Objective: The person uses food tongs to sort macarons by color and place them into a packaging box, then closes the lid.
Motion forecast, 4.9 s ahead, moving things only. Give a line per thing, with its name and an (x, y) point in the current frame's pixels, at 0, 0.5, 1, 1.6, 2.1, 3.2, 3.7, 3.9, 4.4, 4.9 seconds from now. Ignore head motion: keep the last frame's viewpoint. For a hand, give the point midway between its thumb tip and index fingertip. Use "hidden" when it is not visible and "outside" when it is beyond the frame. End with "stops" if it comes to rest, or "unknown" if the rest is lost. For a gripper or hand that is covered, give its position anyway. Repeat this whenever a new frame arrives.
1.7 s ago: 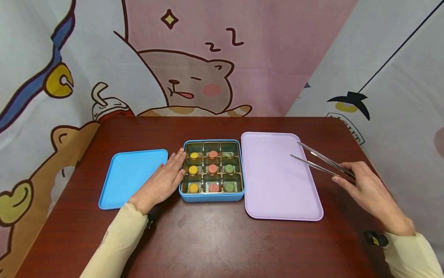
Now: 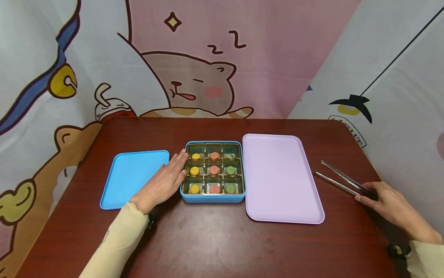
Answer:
left hand: (191, 163) (192, 164) (183, 166) (155, 169) (135, 171) (116, 172) (115, 178) (114, 179) (112, 173) (111, 165)
right hand: (368, 192) (359, 186) (317, 178) (269, 184) (251, 188) (245, 193) stops

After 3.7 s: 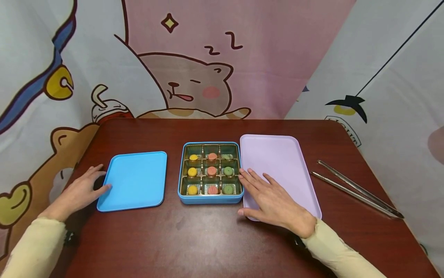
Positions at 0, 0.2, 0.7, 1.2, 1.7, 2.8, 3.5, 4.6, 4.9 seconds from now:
blue square box lid: (133, 181) (133, 181) (134, 180) (132, 177) (131, 175) (128, 158) (159, 142) (204, 131) (207, 128)
left hand: (112, 180) (112, 180) (109, 175) (108, 167) (105, 160) (95, 144) (122, 127) (168, 116) (172, 117)

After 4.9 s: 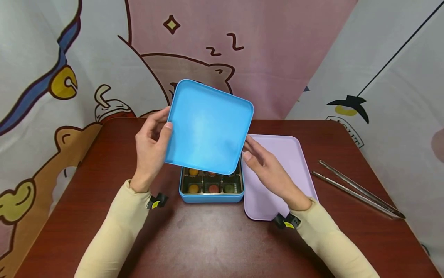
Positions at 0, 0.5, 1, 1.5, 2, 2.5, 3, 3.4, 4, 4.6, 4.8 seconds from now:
blue square box lid: (209, 127) (213, 125) (215, 122) (217, 123) (217, 130) (216, 141) (215, 153) (215, 161) (213, 166) stops
left hand: (174, 116) (179, 120) (181, 124) (182, 128) (180, 133) (183, 142) (187, 152) (190, 166) (193, 175) stops
right hand: (248, 142) (250, 137) (254, 134) (256, 133) (258, 135) (255, 143) (251, 156) (250, 169) unknown

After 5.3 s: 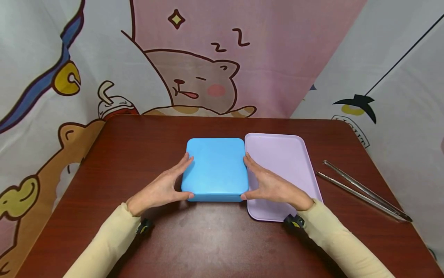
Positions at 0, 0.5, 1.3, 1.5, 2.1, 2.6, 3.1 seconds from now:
left hand: (199, 176) (205, 164) (207, 157) (208, 157) (210, 168) (210, 169) unknown
right hand: (247, 177) (243, 166) (239, 160) (239, 160) (246, 172) unknown

